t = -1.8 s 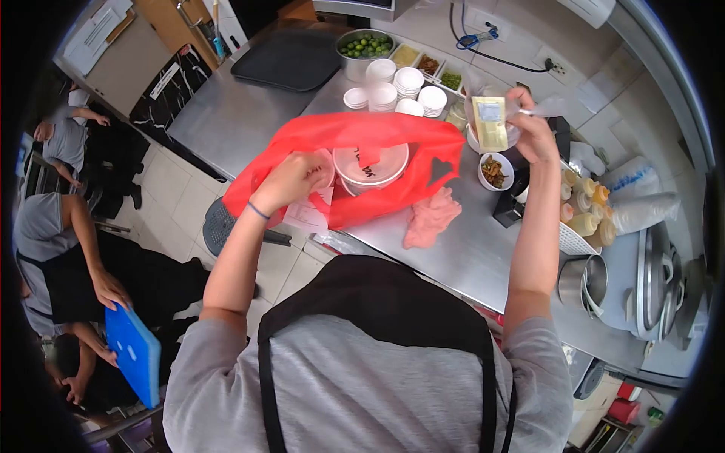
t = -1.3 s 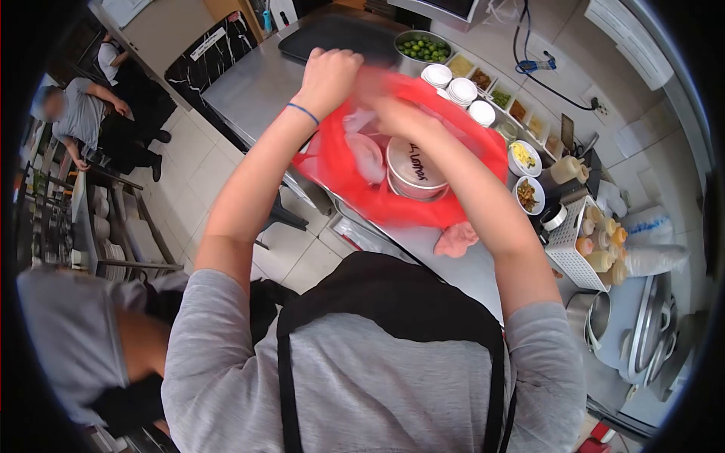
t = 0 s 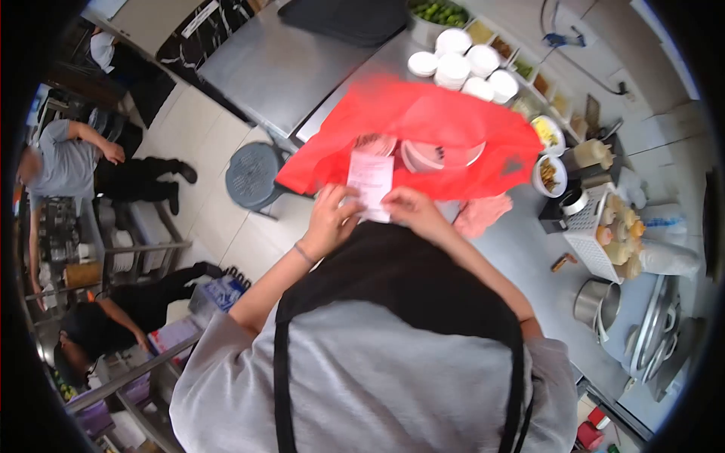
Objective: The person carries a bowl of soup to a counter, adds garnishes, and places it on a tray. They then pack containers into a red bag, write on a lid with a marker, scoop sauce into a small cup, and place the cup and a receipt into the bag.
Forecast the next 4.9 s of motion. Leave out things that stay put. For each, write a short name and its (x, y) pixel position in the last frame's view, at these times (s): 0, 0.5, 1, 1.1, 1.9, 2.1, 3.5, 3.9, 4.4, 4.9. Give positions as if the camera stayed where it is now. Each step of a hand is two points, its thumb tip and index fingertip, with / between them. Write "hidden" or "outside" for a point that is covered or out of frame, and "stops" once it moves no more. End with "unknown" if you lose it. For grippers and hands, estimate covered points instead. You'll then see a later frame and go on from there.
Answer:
pink order slip: (369, 185) (374, 171) (372, 176) (372, 176) (372, 176) (372, 176) (373, 177) (374, 173) (372, 168) (368, 167)
white receipt: hidden hidden (523, 186) (526, 210) (514, 235) (507, 231) (374, 229) (374, 217) (369, 205) (360, 204)
left hand: (360, 213)/(359, 206) (409, 207)/(398, 206) (522, 178)/(525, 162) (512, 192)/(515, 184) (496, 216)/(498, 209) (493, 211)/(495, 206) (357, 179)/(371, 177) (352, 176)/(371, 176) (344, 186)/(362, 189) (320, 128)/(327, 121)

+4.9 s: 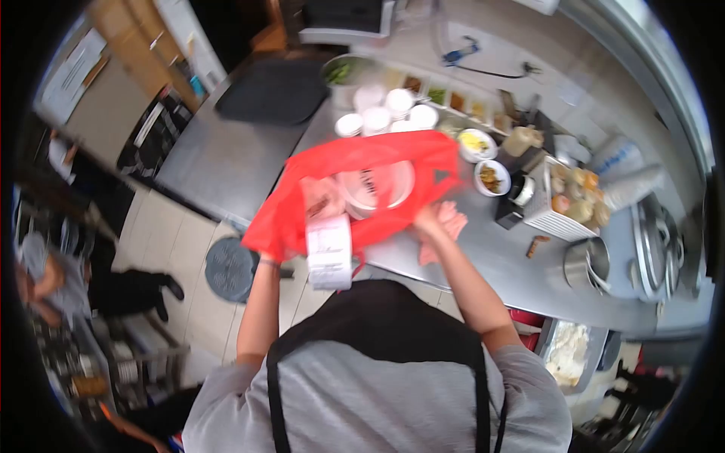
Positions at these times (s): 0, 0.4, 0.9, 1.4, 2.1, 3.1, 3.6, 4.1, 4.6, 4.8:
red tote bag: (351, 193) (330, 157) (317, 158) (317, 158) (317, 158) (317, 158) (317, 158) (317, 158) hidden hidden
white receipt: (330, 265) (328, 212) (327, 214) (327, 214) (327, 214) (327, 214) (327, 214) hidden hidden hidden
small clear sauce cup: hidden hidden hidden hidden hidden (595, 138) (310, 428) outside outside outside
small clear cup lid: hidden hidden hidden hidden hidden hidden (273, 440) outside outside outside
left hand: (277, 211)/(282, 203) (263, 202)/(269, 196) (252, 212)/(240, 203) (309, 231)/(297, 219) (333, 234)/(324, 223) (362, 245)/(359, 235) (299, 447)/(267, 401) outside outside outside
right hand: (399, 199)/(400, 187) (463, 187)/(459, 177) (577, 139)/(581, 133) (573, 144)/(576, 136) (581, 155)/(585, 148) (589, 147)/(592, 126) (327, 435)/(275, 424) outside outside outside

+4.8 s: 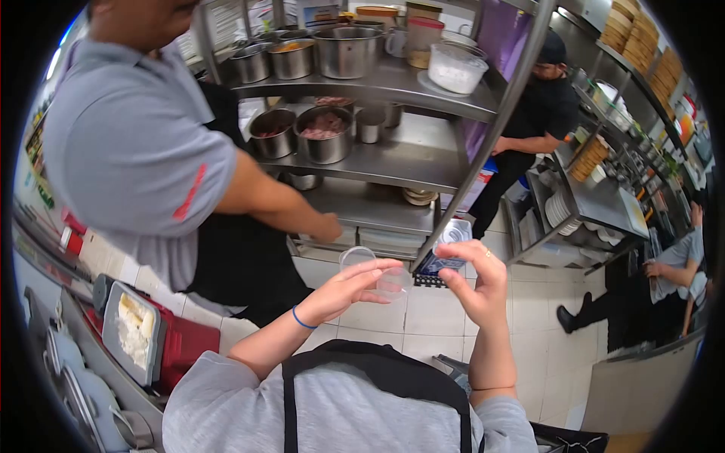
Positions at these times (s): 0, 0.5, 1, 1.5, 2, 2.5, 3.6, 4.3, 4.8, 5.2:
small clear sauce cup: (393, 283) (188, 355) (136, 306) (195, 171) (300, 63) (308, 48) (311, 42) stops
small clear cup lid: (357, 259) (172, 337) (112, 308) (165, 172) (273, 61) (285, 44) stops
long metal spoon: hidden hidden hidden hidden (359, 24) (366, 30) (366, 28) (349, 12) (356, 33) (376, 38)
left hand: (379, 268)/(398, 261) (182, 341)/(202, 328) (115, 302)/(131, 288) (174, 163)/(196, 155) (284, 55)/(300, 57) (293, 40)/(307, 43) stops
right hand: (443, 267)/(449, 242) (188, 360)/(174, 346) (156, 264)/(156, 253) (364, 48)/(372, 44) (366, 7)/(364, 12) (385, 5)/(380, 12) (406, 8)/(399, 7) outside (371, 14)/(364, 20) (407, 16)/(400, 19)

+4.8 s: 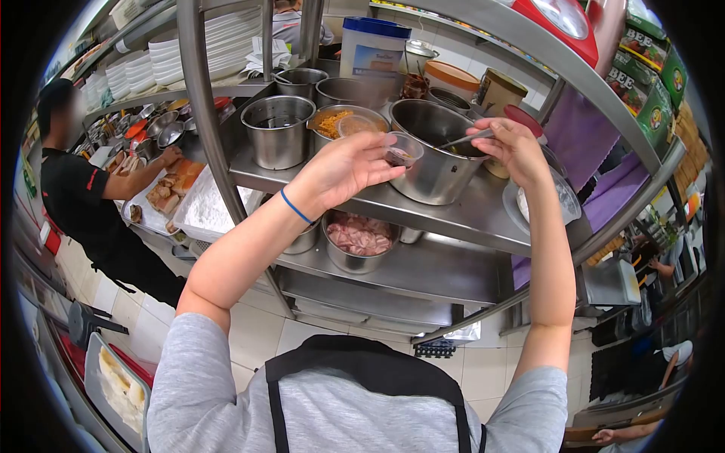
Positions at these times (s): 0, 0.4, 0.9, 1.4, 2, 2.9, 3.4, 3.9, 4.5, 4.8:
small clear sauce cup: (403, 151) (403, 151) (405, 151) (405, 150) (405, 151) (404, 151) (404, 150) (401, 154) (465, 316) (444, 416)
small clear cup lid: (358, 128) (358, 128) (358, 128) (359, 128) (358, 128) (358, 129) (357, 129) (353, 134) (449, 280) (458, 374)
long metal spoon: (462, 140) (480, 149) (471, 123) (476, 132) (485, 149) (475, 121) (469, 128) (474, 129) hidden hidden
right hand: (496, 119)/(479, 121) (536, 135)/(522, 131) (550, 117)/(534, 109) (579, 121)/(558, 113) (518, 125)/(506, 128) (549, 117)/(534, 109) (571, 110)/(549, 106) (540, 120)/(527, 115) (453, 327)/(502, 303) (432, 411)/(478, 424)

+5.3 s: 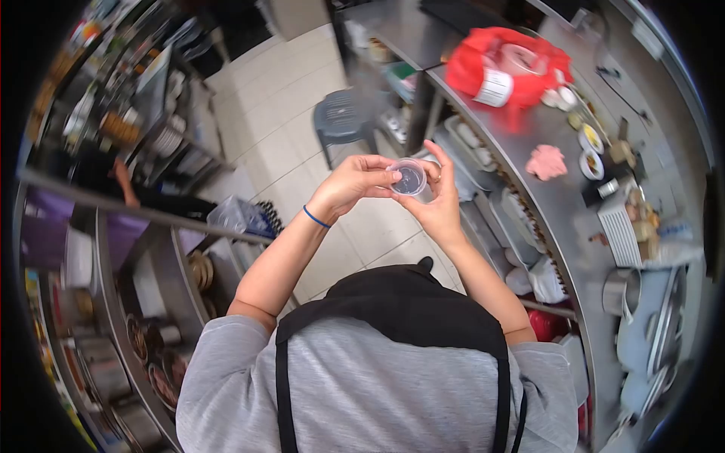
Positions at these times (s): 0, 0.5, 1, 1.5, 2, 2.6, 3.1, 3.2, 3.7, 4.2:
small clear sauce cup: (407, 179) (531, 175) (530, 126) (553, 147) (552, 158) stops
small clear cup lid: (406, 176) (531, 174) (531, 125) (553, 147) (552, 158) stops
pink cloth: (546, 162) (546, 162) (551, 160) (580, 255) (597, 252) (595, 241) stops
left hand: (397, 168)/(401, 166) (535, 167)/(532, 162) (535, 120)/(533, 119) (558, 140)/(556, 142) (592, 158)/(589, 151) (640, 201)/(638, 203) (671, 218)/(671, 217) (672, 210)/(672, 209) (669, 194)/(671, 194) (674, 154)/(672, 154)
right hand: (398, 191)/(429, 139) (538, 165)/(534, 169) (551, 142)/(558, 142) (580, 245)/(593, 240) (608, 244)/(607, 243) (637, 201)/(641, 204) (669, 234)/(667, 231) (663, 243)/(661, 239) (638, 257)/(638, 255) unknown

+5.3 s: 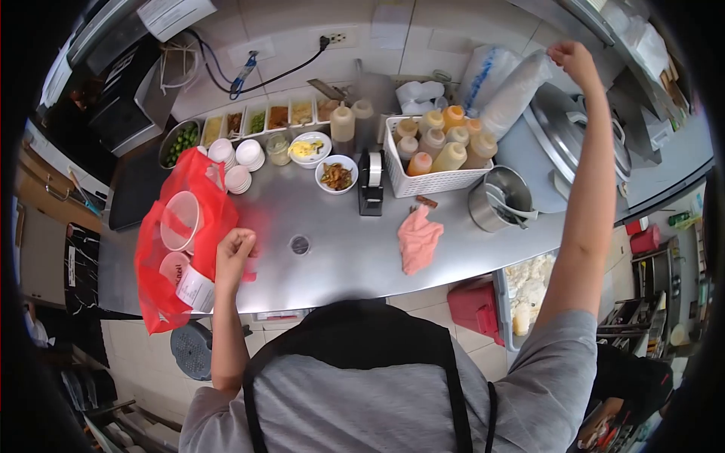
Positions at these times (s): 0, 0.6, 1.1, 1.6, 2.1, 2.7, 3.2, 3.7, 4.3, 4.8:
clear plastic bag: hidden hidden (380, 154) (271, 228) (252, 262) (263, 197) (291, 225) (312, 220) (317, 217) (317, 217)
left hand: (252, 232)/(254, 233) (299, 213)/(301, 215) (367, 229)/(370, 218) (251, 254)/(255, 252) (244, 267)/(246, 261) (313, 253)/(313, 228) (311, 265)/(326, 246) (168, 162)/(171, 156) (195, 143)/(198, 133) (191, 146)/(194, 146)
right hand: (547, 49)/(551, 52) (569, 44)/(564, 39) (425, 115)/(416, 118) (291, 222)/(293, 214) (304, 242)/(312, 235) (289, 214)/(280, 214) (278, 226)/(274, 221) (306, 223)/(294, 218) (353, 215)/(351, 199) (336, 238)/(333, 214)

